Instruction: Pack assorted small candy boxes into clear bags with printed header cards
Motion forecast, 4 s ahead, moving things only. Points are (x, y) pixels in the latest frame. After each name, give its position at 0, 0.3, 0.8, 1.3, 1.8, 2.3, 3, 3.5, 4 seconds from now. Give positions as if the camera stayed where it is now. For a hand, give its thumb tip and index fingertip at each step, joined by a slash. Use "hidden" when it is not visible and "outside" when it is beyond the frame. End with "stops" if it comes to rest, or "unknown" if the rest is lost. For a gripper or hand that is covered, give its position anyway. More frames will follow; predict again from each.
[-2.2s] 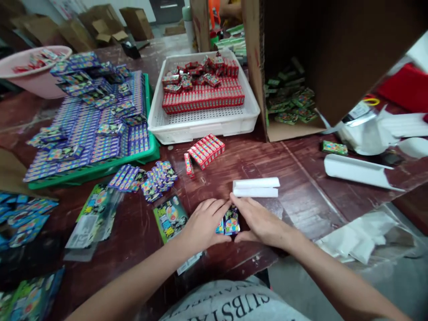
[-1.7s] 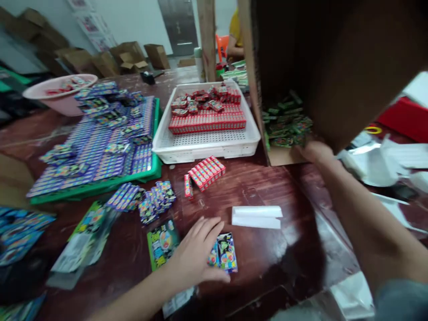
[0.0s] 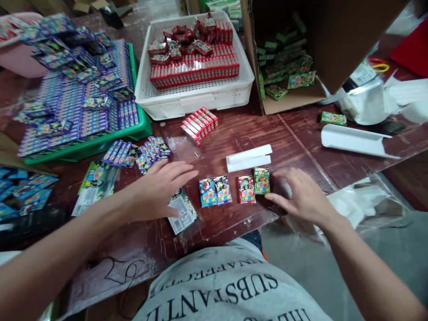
blue candy box: (208, 192) (208, 192) (202, 195) (203, 205) (201, 201) hidden hidden hidden hidden
purple candy box: (223, 189) (223, 189) (218, 193) (218, 202) (214, 199) (216, 200) (212, 201) (208, 200) hidden
red candy box: (246, 189) (240, 189) hidden hidden hidden (224, 195) (219, 194) (212, 196) (211, 201)
green candy box: (261, 181) (256, 192) (241, 185) (236, 185) (235, 180) hidden hidden hidden (224, 198)
clear bag with printed card: (178, 205) (176, 208) (163, 222) (174, 217) (177, 212) stops
left hand: (183, 211)/(200, 176) (159, 219)/(189, 204) (176, 240)/(171, 202) (179, 235)/(178, 198) (185, 228)/(183, 193) (189, 227)/(184, 192) (188, 228)/(185, 192) (192, 223)/(186, 191) (191, 225)/(186, 190)
right hand: (265, 197)/(268, 179) (247, 208)/(240, 176) (205, 212)/(196, 186) (206, 223)/(193, 195) (216, 226)/(195, 186) (223, 208)/(209, 191) (218, 210)/(203, 193) (216, 217)/(201, 186) (223, 216)/(205, 191)

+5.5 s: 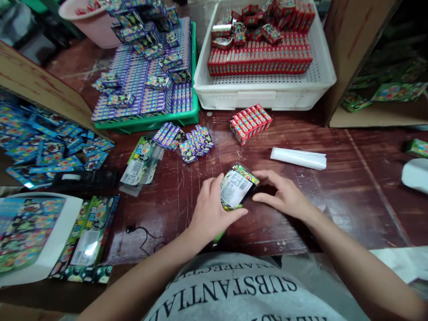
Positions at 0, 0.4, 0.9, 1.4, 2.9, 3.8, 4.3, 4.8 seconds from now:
clear bag with printed card: (226, 202) (227, 215) (223, 214) (223, 215) (225, 208) (225, 208) (223, 214) (221, 217)
white sticker backing sheet: (298, 159) (298, 159) (298, 159) (298, 159) (280, 168) (267, 165) (276, 164) (276, 164)
left hand: (242, 210)/(224, 175) (226, 192)/(223, 179) (214, 180)/(215, 171) (218, 181)/(218, 182) (271, 153)/(271, 143) (250, 162)/(244, 146) (217, 184)/(221, 183) (216, 193)/(213, 188)
right hand: (254, 198)/(251, 174) (246, 191)/(246, 176) (239, 186)/(234, 174) (229, 183)/(231, 184) (291, 151)/(289, 151) (287, 148)/(291, 124) (224, 184)/(220, 157) (227, 190)/(219, 159)

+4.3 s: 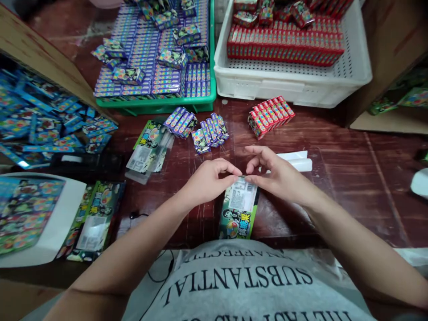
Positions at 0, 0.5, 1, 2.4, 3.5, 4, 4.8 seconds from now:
blue candy box: hidden hidden (299, 149) (230, 163) hidden (220, 188) hidden
clear bag with printed card: (239, 208) (237, 211) (247, 179) (228, 207) (226, 211) (221, 219) (219, 222)
left hand: (238, 178)/(242, 176) (239, 187)/(235, 181) (222, 196)/(215, 171) (216, 191)/(215, 172) (216, 196)/(215, 177) (206, 191)/(207, 189) (212, 191)/(215, 187)
right hand: (247, 178)/(245, 150) (251, 185)/(249, 152) (285, 179)/(311, 157) (233, 170)/(216, 130) (239, 189)/(230, 158) (238, 193)/(239, 165) (233, 187)/(247, 145)

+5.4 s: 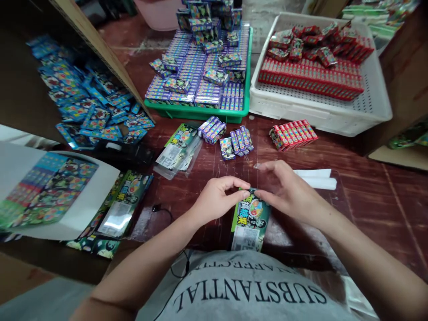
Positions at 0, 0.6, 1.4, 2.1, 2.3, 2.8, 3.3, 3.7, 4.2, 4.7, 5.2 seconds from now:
clear bag with printed card: (250, 221) (245, 224) (120, 215) (126, 197) (130, 202) (109, 213) (119, 202) stops
clear bag with printed card: (176, 147) (176, 147) (176, 147) (175, 146) (175, 153) (179, 165) (192, 193) (217, 205) (224, 212) (235, 209) (241, 198)
left hand: (250, 195)/(251, 190) (245, 196)/(246, 190) (135, 215)/(138, 195) (126, 192)/(125, 186) (127, 197)/(127, 187) (177, 181)/(159, 161) (145, 201)/(132, 186) (201, 193)/(205, 190) (231, 207)/(237, 202) (240, 209)/(239, 202) (234, 190)/(227, 176)
right hand: (259, 193)/(259, 179) (253, 192)/(256, 191) (177, 184)/(173, 167) (160, 189)/(167, 165) (172, 188)/(173, 181) (192, 202)/(188, 195) (218, 249)/(202, 218) (238, 243)/(228, 234) (244, 203)/(239, 184) (258, 191)/(252, 187) (245, 181)/(247, 180)

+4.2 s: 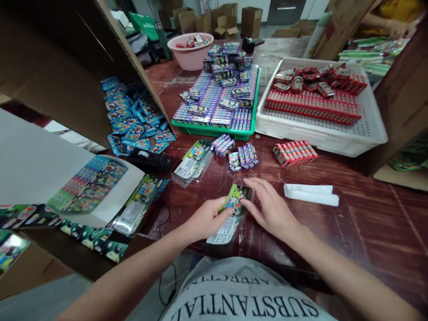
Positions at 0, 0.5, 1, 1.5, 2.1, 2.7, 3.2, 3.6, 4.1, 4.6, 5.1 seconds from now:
clear bag with printed card: (228, 214) (237, 211) (245, 205) (222, 194) stops
blue candy box: hidden hidden hidden hidden (186, 141) (257, 209) (270, 212) (284, 216) (278, 215) stops
purple candy box: hidden hidden hidden hidden (268, 165) (280, 223) (292, 223) (287, 214) stops
red candy box: hidden hidden hidden hidden hidden hidden hidden hidden (287, 149) (288, 170) (323, 218)
green candy box: hidden hidden hidden hidden outside outside outside outside outside (404, 190) (355, 224)
left hand: (234, 209)/(240, 207) (242, 211)/(242, 206) (237, 197)/(232, 185) (179, 141)/(166, 131) (196, 155)/(188, 136) (247, 224)/(265, 202) (275, 231)/(266, 204) (286, 231)/(286, 200) (289, 165)/(285, 138) (290, 183)/(285, 158) (316, 230)/(324, 204)
right hand: (245, 206)/(242, 189) (256, 194)/(252, 192) (248, 189)/(251, 190) (255, 166)/(257, 145) (269, 181)/(263, 150) (283, 245)/(284, 211) (285, 228)/(299, 213) (290, 217)/(294, 222) (404, 163)/(426, 152) unknown

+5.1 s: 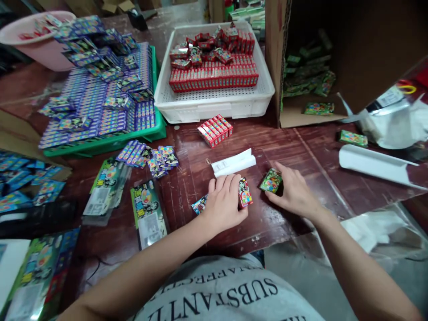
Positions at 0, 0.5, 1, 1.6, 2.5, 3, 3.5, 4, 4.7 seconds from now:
clear bag with printed card: (148, 214) (148, 214) (158, 226) (171, 227) (179, 222) (183, 218) (182, 219) (185, 217) (187, 218)
blue candy box: (201, 205) (201, 205) (201, 216) (202, 217) (201, 214) hidden hidden hidden hidden
red candy box: (245, 192) (232, 200) hidden hidden (228, 209) (232, 203) (216, 210) (214, 208) hidden
green candy box: (272, 182) (245, 202) (241, 194) (240, 195) hidden hidden hidden (230, 204) (219, 209)
left hand: (243, 205)/(242, 178) (157, 239)/(178, 203) (166, 240)/(170, 204) (184, 238)/(184, 205) (193, 236)/(188, 202) (198, 233)/(192, 200) (197, 231)/(196, 199) stops
right hand: (266, 191)/(274, 163) (241, 224)/(223, 187) (213, 232)/(201, 203) (211, 232)/(199, 202) (224, 225)/(208, 202) (233, 230)/(217, 191) (224, 228)/(206, 198) (240, 224)/(219, 188) (229, 220)/(217, 206)

